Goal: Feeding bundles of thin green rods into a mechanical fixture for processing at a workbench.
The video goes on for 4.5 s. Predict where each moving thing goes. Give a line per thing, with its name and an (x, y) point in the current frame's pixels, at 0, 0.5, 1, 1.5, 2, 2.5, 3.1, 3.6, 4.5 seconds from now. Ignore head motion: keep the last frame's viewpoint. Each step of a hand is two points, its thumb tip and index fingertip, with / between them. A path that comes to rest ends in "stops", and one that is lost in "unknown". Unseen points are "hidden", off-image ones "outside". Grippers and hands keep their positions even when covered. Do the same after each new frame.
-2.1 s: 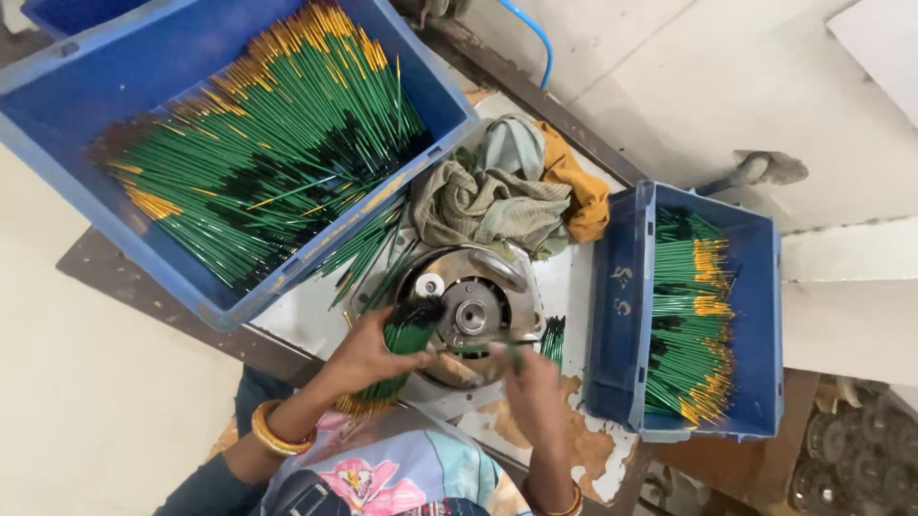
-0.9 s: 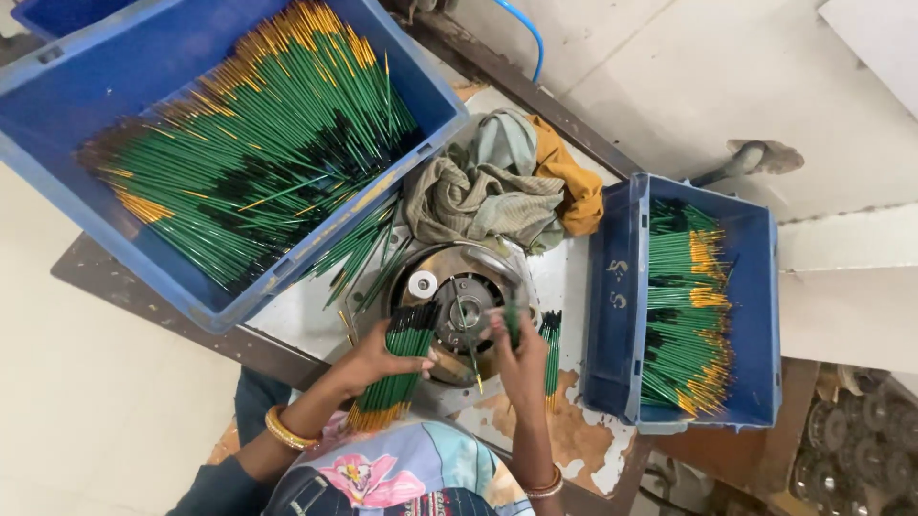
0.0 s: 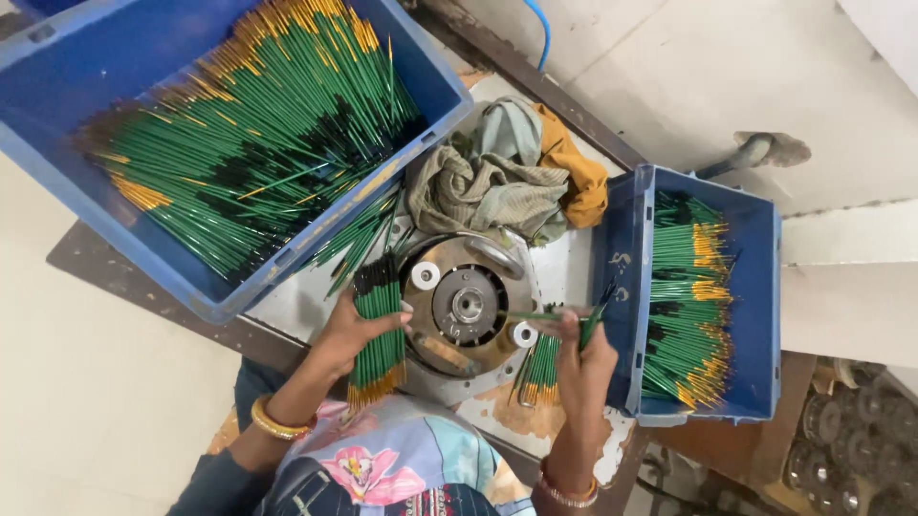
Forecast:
thick bundle of green rods: (377, 330) (379, 362) (388, 332) (387, 352) (382, 359) (404, 347) (383, 359) (382, 356) (375, 361)
smaller bundle of green rods: (590, 324) (485, 309) (557, 333) (518, 313) (492, 304) (468, 343) (504, 315) (483, 301) (478, 305)
left hand: (404, 318)/(397, 297) (401, 347)/(392, 322) (423, 317)/(412, 297) (413, 350)/(413, 322) (407, 337)/(401, 321) (427, 367)/(431, 334) (413, 352)/(400, 318) (405, 335)/(405, 327) (395, 348)/(394, 330)
right hand: (573, 321)/(570, 324) (486, 314)/(491, 304) (534, 328)/(524, 333) (493, 307)/(482, 306) (494, 321)/(500, 301) (458, 352)/(472, 347) (480, 311)/(482, 305) (491, 326)/(499, 300) (488, 318)/(496, 289)

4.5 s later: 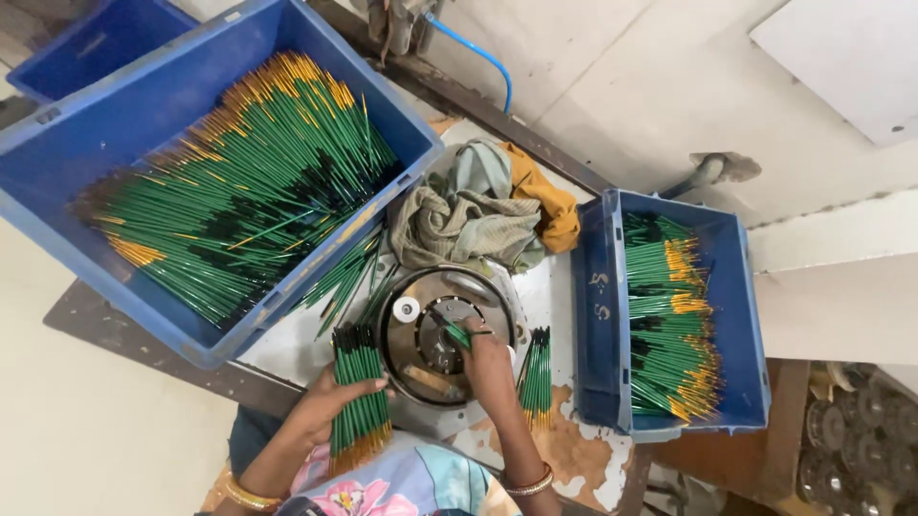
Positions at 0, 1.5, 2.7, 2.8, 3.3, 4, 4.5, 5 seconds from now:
thick bundle of green rods: (359, 397) (365, 393) (387, 378) (383, 375) (363, 392) (360, 402) (377, 367) (374, 383)
smaller bundle of green rods: (456, 334) (460, 329) (432, 371) (477, 365) (467, 328) (455, 336) (489, 329) (466, 339)
left hand: (377, 382)/(377, 365) (385, 375)/(390, 369) (420, 392)/(422, 355) (414, 387)/(404, 366) (385, 378)/(388, 367) (385, 391)/(381, 372) (408, 357)/(401, 344) (402, 381)/(395, 352)
right hand: (467, 346)/(472, 317) (472, 353)/(480, 323) (428, 379)/(442, 375) (444, 377)/(465, 374) (465, 344)/(469, 319) (471, 352)/(474, 320) (493, 341)/(497, 334) (455, 343)/(459, 321)

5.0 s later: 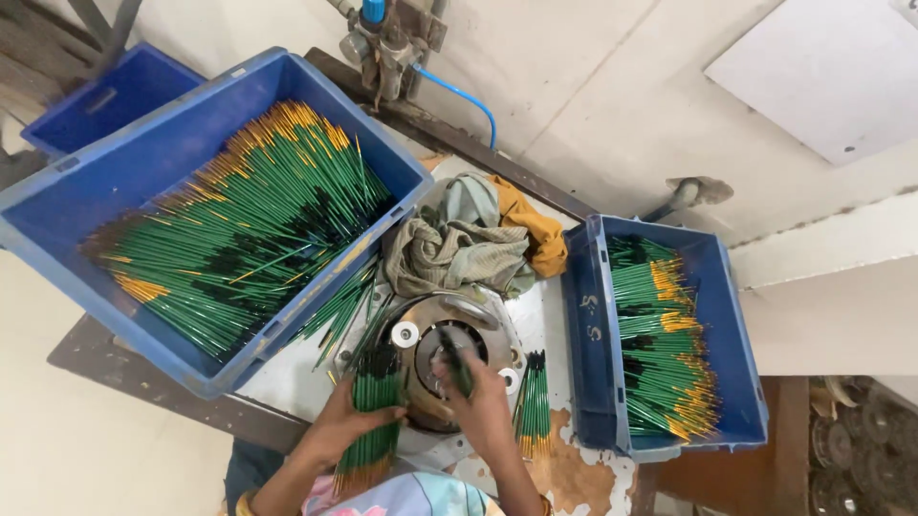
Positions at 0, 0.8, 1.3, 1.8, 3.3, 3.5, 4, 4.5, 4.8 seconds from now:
thick bundle of green rods: (372, 416) (369, 425) (402, 409) (328, 414) (353, 424) (374, 412) (359, 425) (371, 406) (393, 425)
smaller bundle of green rods: (459, 367) (473, 367) (480, 360) (545, 347) (464, 371) (425, 410) (459, 366) (472, 372) (468, 366)
left hand: (398, 413)/(391, 384) (392, 418)/(382, 376) (433, 400)/(435, 376) (362, 397)/(352, 375) (377, 414)/(372, 390) (406, 428)/(411, 390) (380, 414)/(379, 396) (398, 400)/(398, 380) (421, 422)/(418, 397)
right hand: (449, 372)/(452, 350) (462, 377)/(467, 363) (469, 348)/(465, 344) (538, 330)/(530, 324) (450, 379)/(451, 362) (428, 410)/(438, 396) (461, 372)/(468, 358) (443, 394)/(453, 401) (443, 368)/(438, 370)

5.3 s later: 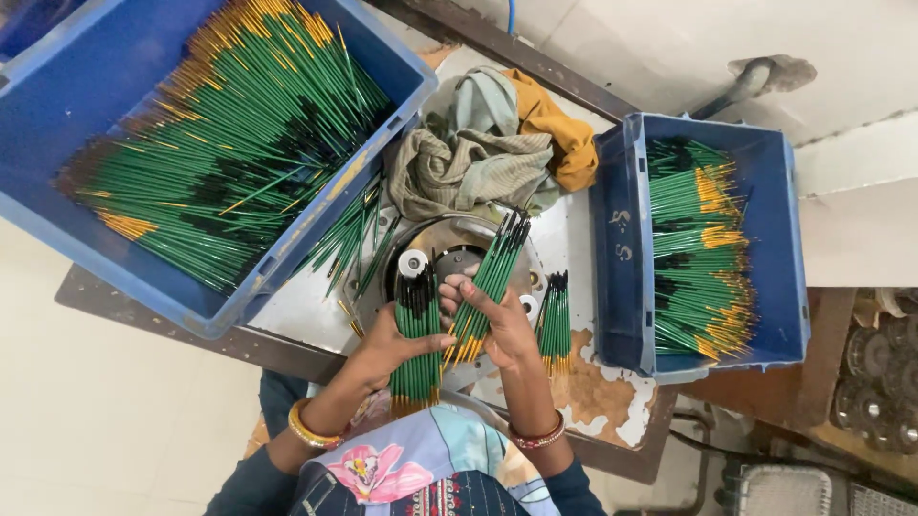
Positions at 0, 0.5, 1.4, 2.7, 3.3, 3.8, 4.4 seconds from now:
thick bundle of green rods: (416, 341) (409, 339) (407, 339) (292, 101) hidden hidden hidden
smaller bundle of green rods: (488, 287) (504, 287) (498, 287) (488, 324) (479, 368) (445, 369) (448, 375)
left hand: (450, 341)/(446, 316) (440, 341)/(435, 324) (438, 344)/(437, 323) (333, 137)/(328, 88) (498, 371)/(509, 357) (448, 397)/(464, 383) (454, 419)/(464, 389)
right hand: (471, 286)/(469, 274) (487, 281)/(484, 284) (480, 283)/(478, 283) (484, 359)/(488, 335) (490, 319)/(473, 319) (453, 369)/(446, 364) (455, 385)/(455, 374)

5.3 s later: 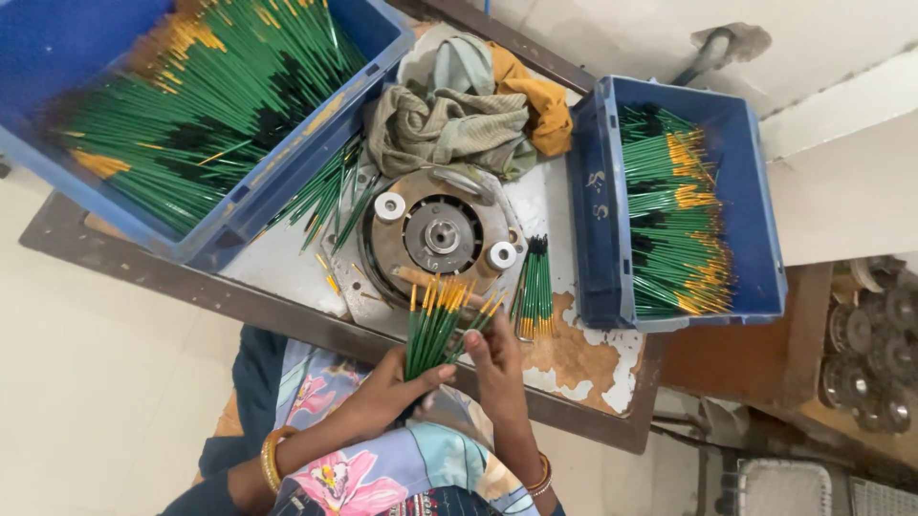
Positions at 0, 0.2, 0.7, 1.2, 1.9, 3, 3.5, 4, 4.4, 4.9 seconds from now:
smaller bundle of green rods: (432, 337) (431, 336) (435, 342) (423, 322) (403, 294) (399, 240) (271, 188) (297, 227) (390, 279) (387, 280)
single green rod: hidden (477, 336) (481, 353) (468, 335) (451, 295) (443, 325) (429, 292) (393, 191) hidden hidden
left hand: (448, 372)/(456, 371) (446, 372)/(445, 375) (450, 382)/(465, 363) (440, 360)/(447, 351) (428, 328)/(432, 303) (435, 295)/(433, 285) (340, 214)/(332, 212) (315, 245)/(324, 234) (402, 301)/(418, 297) (406, 298)/(424, 279)
right hand: (463, 331)/(458, 317) (486, 331)/(492, 312) (517, 328)/(514, 327) (502, 311)/(502, 309) (455, 303)/(452, 301) (455, 328)/(444, 340) (426, 303)/(428, 286) (383, 208)/(406, 216) (405, 274)/(406, 255) (445, 271)/(433, 265)

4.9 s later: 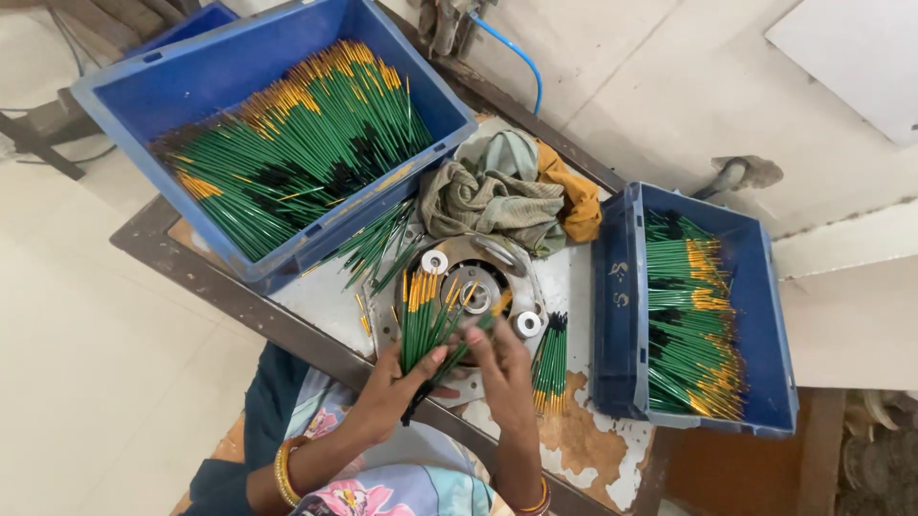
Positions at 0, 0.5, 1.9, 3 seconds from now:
smaller bundle of green rods: (422, 333) (433, 353) (437, 346) (440, 358)
left hand: (438, 351)/(454, 337) (450, 383)/(467, 378) (451, 372)/(462, 366) (419, 380)/(428, 345)
right hand: (476, 331)/(464, 325) (508, 330)/(505, 330) (467, 343)/(451, 335) (549, 368)/(560, 344)

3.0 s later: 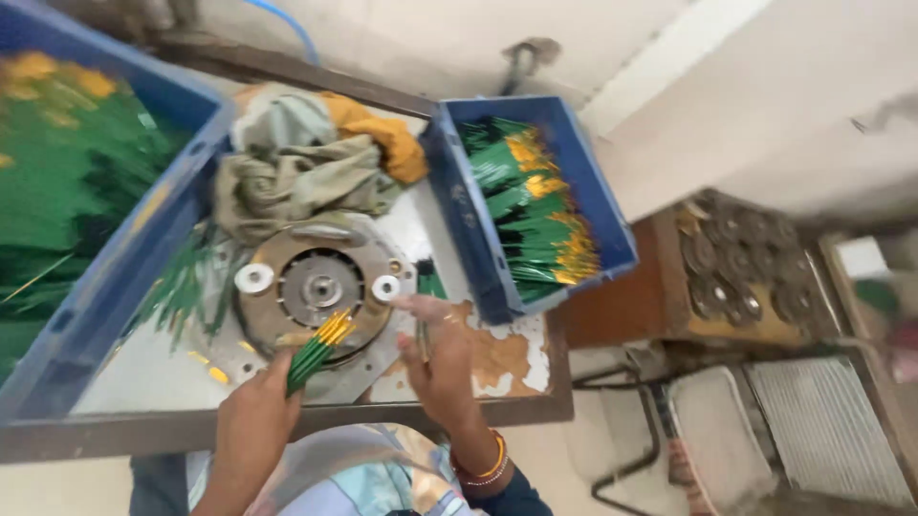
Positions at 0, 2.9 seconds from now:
left hand: (299, 391)/(292, 351) outside

